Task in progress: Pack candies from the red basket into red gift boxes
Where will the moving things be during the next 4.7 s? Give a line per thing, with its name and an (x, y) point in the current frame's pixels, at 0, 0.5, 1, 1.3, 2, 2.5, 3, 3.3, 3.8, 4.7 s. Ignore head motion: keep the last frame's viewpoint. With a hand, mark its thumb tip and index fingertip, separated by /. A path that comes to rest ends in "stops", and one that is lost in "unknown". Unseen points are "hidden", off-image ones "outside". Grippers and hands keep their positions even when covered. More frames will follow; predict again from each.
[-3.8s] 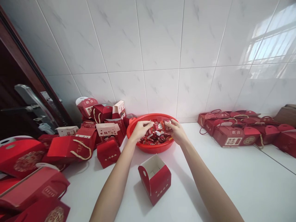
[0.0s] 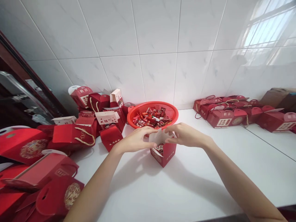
red gift box with gold emblem: (163, 150) (163, 153) (164, 151) (171, 149) (237, 132) (241, 128) (246, 123) stops
red gift box with gold emblem and red cord: (58, 199) (58, 199) (58, 199) (58, 199) (58, 199) (58, 199) (131, 166) (157, 155) (166, 149) (167, 149)
left hand: (158, 146)/(160, 131) (165, 146)/(165, 146) (165, 142)/(164, 145) (172, 145)/(173, 142) (150, 174)/(151, 166) (112, 179)/(115, 171) unknown
right hand: (167, 141)/(165, 137) (172, 142)/(167, 138) (162, 153)/(163, 144) (174, 147)/(170, 141) (244, 131)/(240, 126) unknown

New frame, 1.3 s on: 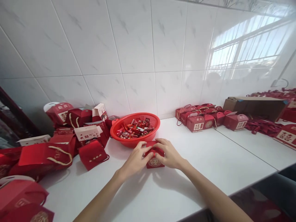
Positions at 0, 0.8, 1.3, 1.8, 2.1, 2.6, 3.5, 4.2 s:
red gift box with gold emblem: (155, 156) (209, 134) (211, 130) (212, 125) stops
red gift box with gold emblem and red cord: (35, 215) (35, 215) (35, 215) (114, 176) (139, 164) (147, 156) (148, 155) (146, 157)
left hand: (153, 152)/(155, 149) (132, 184)/(134, 176) (91, 195)/(95, 187) unknown
right hand: (156, 153)/(152, 148) (212, 132)/(210, 128) unknown

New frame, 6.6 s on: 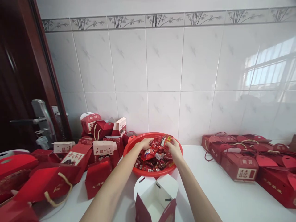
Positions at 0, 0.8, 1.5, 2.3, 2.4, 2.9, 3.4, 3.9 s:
left hand: (150, 148)/(154, 142) (153, 135)/(153, 132) (150, 132)/(148, 133) (158, 151)/(160, 145) (145, 152)/(152, 146) (149, 155)/(150, 151) unknown

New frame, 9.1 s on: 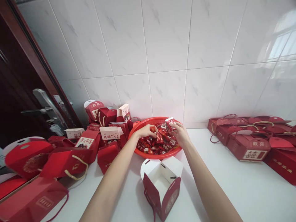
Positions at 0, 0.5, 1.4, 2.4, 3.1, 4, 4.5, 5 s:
left hand: (157, 137)/(157, 133) (157, 131)/(158, 119) (158, 128)/(161, 121) (150, 142)/(154, 138) (150, 147)/(151, 147) (162, 131)/(163, 124) (150, 146)/(154, 139) (150, 136)/(153, 134)

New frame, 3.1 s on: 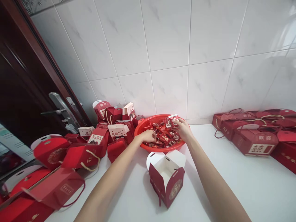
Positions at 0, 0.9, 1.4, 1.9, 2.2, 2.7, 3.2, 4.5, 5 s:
red gift box with gold emblem and red cord: (166, 178) (166, 178) (166, 178) (166, 178) (166, 178) (166, 178) (166, 178) (166, 182) (159, 190)
handful of red and white wrapped candies: (173, 120) (171, 121) (172, 121) (172, 120) (172, 120) (172, 120) (170, 119) (169, 181) hidden
left hand: (154, 142)/(155, 142) (165, 126)/(166, 120) (155, 141)/(158, 135) (154, 132)/(157, 130) (156, 127)/(157, 125) (157, 126)/(156, 124) (160, 133)/(162, 131) (160, 168)/(155, 167) (157, 171)/(163, 159)
right hand: (171, 120)/(172, 119) (169, 121)/(170, 120) (170, 121)/(170, 120) (170, 121)/(171, 120) (170, 121)/(170, 120) (169, 120)/(170, 120) (168, 122)/(166, 119) (181, 171)/(179, 155) (179, 201)/(167, 185)

